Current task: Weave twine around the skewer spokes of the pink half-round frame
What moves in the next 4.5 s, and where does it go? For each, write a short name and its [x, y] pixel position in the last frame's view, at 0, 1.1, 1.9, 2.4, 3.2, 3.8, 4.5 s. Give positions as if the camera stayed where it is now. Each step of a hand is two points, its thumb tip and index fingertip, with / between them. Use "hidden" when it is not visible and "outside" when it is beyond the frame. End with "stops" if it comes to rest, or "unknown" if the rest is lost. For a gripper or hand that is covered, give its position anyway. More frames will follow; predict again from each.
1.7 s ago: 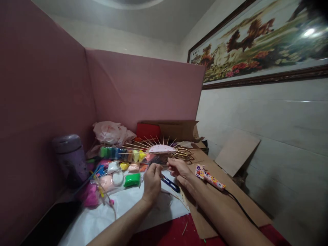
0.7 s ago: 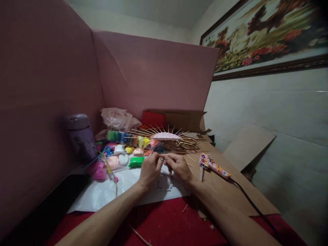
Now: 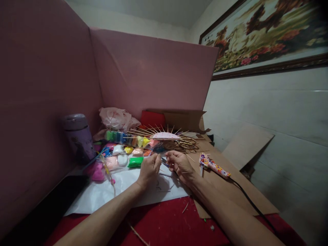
left hand: [159, 156]/[159, 166] [162, 158]/[164, 158] [157, 157]/[157, 163] [163, 158]/[166, 157] [161, 156]/[163, 156] [157, 155]/[159, 158] [157, 154]/[157, 160]

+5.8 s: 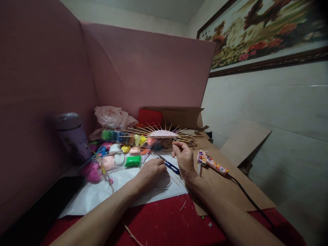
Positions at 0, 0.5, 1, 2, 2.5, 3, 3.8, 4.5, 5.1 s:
long beige twine: [113, 191] [113, 191] [113, 191] [113, 191] [113, 210] [114, 205] [136, 190] [143, 187] [141, 192]
short thin piece of twine: [172, 143] [165, 148] [160, 152] [156, 155] [156, 156] hidden hidden hidden hidden
left hand: [164, 170]/[165, 173] [157, 156]/[157, 163] [158, 157]/[158, 161] [155, 152]/[154, 159] [114, 145]/[115, 146] [115, 146]/[115, 148] [165, 164]/[166, 168] [164, 169]/[170, 167] [157, 153]/[158, 155]
right hand: [173, 145]/[174, 144] [168, 148]/[167, 147] [164, 152]/[161, 152] [160, 156]/[161, 159] [160, 156]/[160, 166] [157, 162]/[159, 167] [179, 141]/[174, 145] [184, 139]/[179, 144] [182, 141]/[175, 146]

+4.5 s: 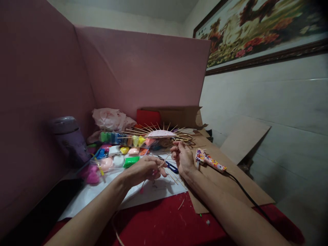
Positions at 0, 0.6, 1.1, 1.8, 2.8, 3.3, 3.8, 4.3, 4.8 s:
long beige twine: [141, 187] [139, 193] [128, 203] [140, 194] [160, 186] [165, 174] [162, 192] [152, 183] [155, 179]
left hand: [161, 169]/[167, 167] [155, 154]/[156, 155] [152, 152]/[150, 156] [156, 160]/[155, 162] [147, 147]/[145, 154] [183, 179]/[184, 185] [166, 159]/[167, 166] [153, 152]/[154, 157] [154, 157]/[153, 151]
right hand: [181, 139]/[176, 143] [178, 140]/[173, 146] [185, 138]/[179, 143] [190, 138]/[182, 138] [167, 146]/[167, 153] [169, 144]/[165, 150] [181, 137]/[175, 141] [190, 136]/[182, 140] [198, 135]/[187, 139]

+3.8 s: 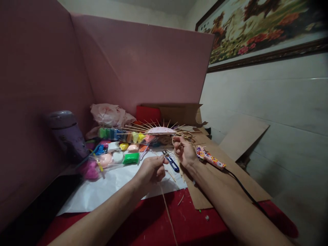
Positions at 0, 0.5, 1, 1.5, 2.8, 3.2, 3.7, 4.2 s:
long beige twine: [161, 188] [152, 179] [155, 175] [156, 178] [161, 176] [156, 182] [146, 176] [149, 180]
left hand: [166, 156]/[167, 163] [153, 148]/[154, 154] [153, 154]/[152, 148] [161, 157]/[156, 157] [155, 149]/[156, 163] [167, 157]/[168, 151] [142, 139]/[140, 144] [143, 139]/[141, 144]
right hand: [182, 133]/[175, 138] [191, 133]/[182, 137] [199, 132]/[187, 136] [161, 148]/[162, 155] [159, 153]/[161, 159] [157, 163]/[160, 167] [156, 155]/[153, 164] [162, 147]/[157, 158]

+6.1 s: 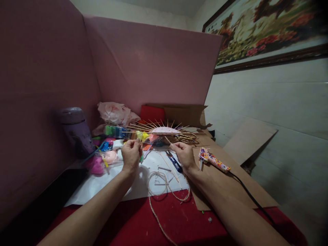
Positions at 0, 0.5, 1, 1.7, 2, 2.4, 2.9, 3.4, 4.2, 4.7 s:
long beige twine: [161, 183] [155, 176] [163, 182] stops
left hand: [141, 138]/[139, 144] [186, 188]/[198, 186] [156, 147]/[157, 146] [156, 149]/[159, 149] [158, 151]/[159, 153] [158, 150]/[158, 155] [160, 149]/[158, 155] [164, 153]/[162, 157] stops
right hand: [171, 144]/[171, 148] [167, 148]/[166, 149] [164, 151]/[164, 154] [166, 149]/[166, 155] [166, 149]/[166, 154] [165, 149]/[166, 154] [164, 151]/[164, 155] [165, 151]/[164, 155] [164, 153]/[162, 155] [162, 152]/[163, 152]

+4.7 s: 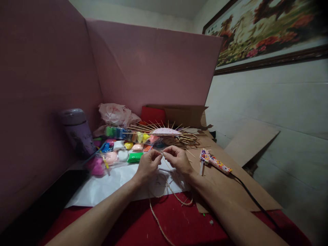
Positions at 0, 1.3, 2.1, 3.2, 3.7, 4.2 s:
left hand: [163, 155]/[162, 159] [162, 157]/[162, 161] [159, 156]/[159, 159] [162, 154]/[160, 159] [161, 155]/[159, 158] [154, 151]/[152, 154]
right hand: [163, 153]/[163, 153] [163, 153]/[165, 155] [165, 159]/[163, 161] [166, 159]/[163, 159] [166, 159]/[162, 159] [163, 159]/[163, 160]

